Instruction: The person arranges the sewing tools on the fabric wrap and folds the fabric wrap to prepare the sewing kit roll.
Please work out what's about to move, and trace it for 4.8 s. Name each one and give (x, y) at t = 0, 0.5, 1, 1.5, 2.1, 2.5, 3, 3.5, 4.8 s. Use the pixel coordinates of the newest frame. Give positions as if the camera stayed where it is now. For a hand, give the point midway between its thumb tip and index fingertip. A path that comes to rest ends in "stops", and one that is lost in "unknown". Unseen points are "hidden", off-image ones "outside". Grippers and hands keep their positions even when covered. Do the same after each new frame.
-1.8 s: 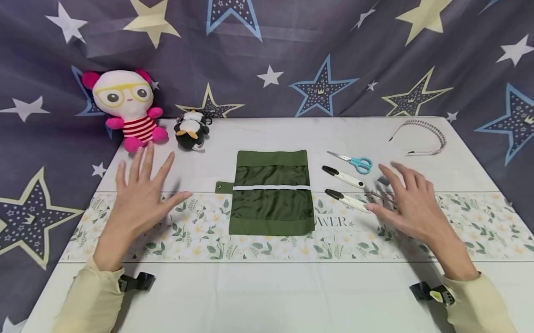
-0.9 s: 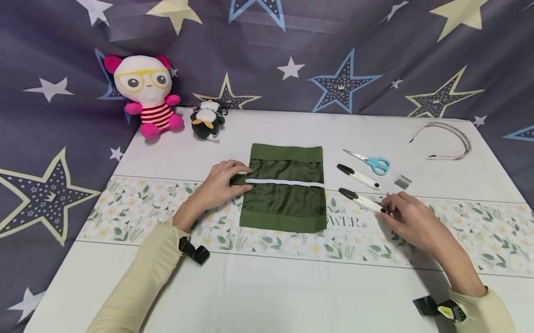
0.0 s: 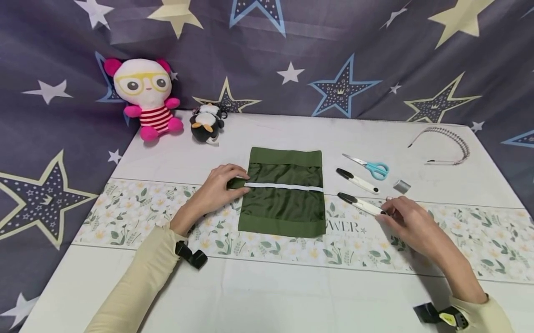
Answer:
white thread snips with black cap: (362, 204) (363, 198) (359, 188) (343, 172) (314, 164) (301, 165) (296, 165) (292, 166) (284, 177)
right hand: (374, 214) (377, 202) (375, 180) (356, 163) (325, 152) (309, 149) (299, 146) (291, 147) (281, 158)

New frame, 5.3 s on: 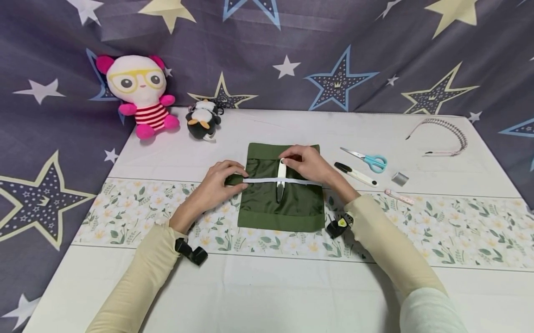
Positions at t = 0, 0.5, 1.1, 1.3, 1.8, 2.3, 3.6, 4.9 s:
white thread snips with black cap: (281, 180) (280, 188) stops
white thread snips with black cap: (355, 174) (355, 174) (355, 174) (355, 174) (355, 174) (355, 174) (355, 173) (352, 161)
right hand: (276, 160) (276, 167) (274, 170) (274, 171) (289, 164) (340, 164) (369, 184) (367, 160)

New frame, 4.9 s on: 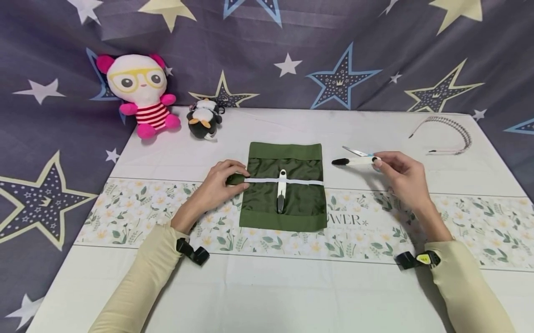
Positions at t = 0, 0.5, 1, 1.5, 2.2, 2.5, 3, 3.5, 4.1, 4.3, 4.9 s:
white thread snips with black cap: (355, 161) (341, 151) (313, 150) (291, 152) (281, 156) (278, 158) (277, 159) (276, 160) (271, 169) (271, 171) (270, 181)
left hand: (244, 181) (244, 181) (244, 181) (244, 181) (250, 181) (256, 182) stops
right hand: (369, 159) (352, 140) (323, 136) (296, 135) (282, 138) (279, 139) (278, 140) (275, 141) (269, 150) (268, 152) (266, 162)

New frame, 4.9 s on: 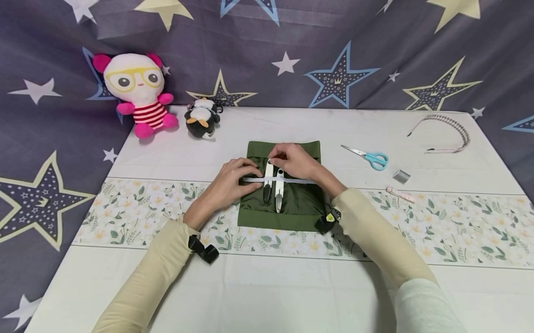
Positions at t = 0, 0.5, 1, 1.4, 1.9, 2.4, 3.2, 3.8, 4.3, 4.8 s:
blue-handled scissors: (368, 157) (368, 157) (368, 157) (368, 157) (368, 157) (368, 157) (368, 157) (370, 152) (358, 146) (332, 150)
left hand: (256, 181) (256, 181) (256, 181) (256, 181) (242, 179) stops
right hand: (265, 161) (264, 165) (263, 168) (270, 163) (329, 150) (376, 152) (377, 156) (380, 147) (369, 136) (341, 136)

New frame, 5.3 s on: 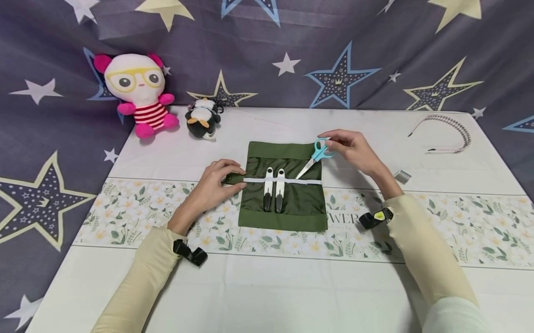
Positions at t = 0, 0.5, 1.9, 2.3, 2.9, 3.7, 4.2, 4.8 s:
blue-handled scissors: (315, 157) (312, 156) (299, 176) stops
right hand: (317, 139) (311, 137) (289, 157) (288, 158) (288, 159) (288, 162) (288, 163) (301, 157)

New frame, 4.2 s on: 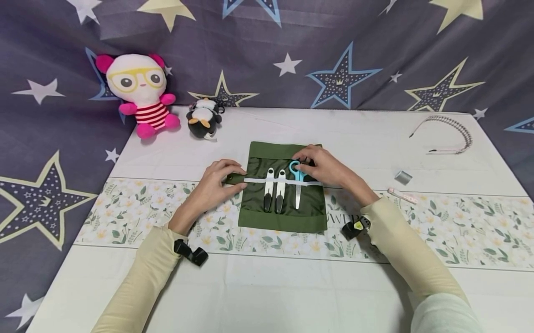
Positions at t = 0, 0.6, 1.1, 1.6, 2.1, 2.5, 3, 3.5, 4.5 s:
small gray needle case: (403, 178) (403, 178) (403, 178) (403, 178) (404, 177) (403, 177) (396, 174) (374, 169) (331, 168)
left hand: (242, 180) (242, 180) (242, 180) (242, 180) (242, 179) (255, 177) (287, 180) (301, 183) (303, 183)
right hand: (289, 164) (302, 157) (349, 152) (397, 163) (404, 176) (404, 178) (396, 172) (372, 167) (329, 167)

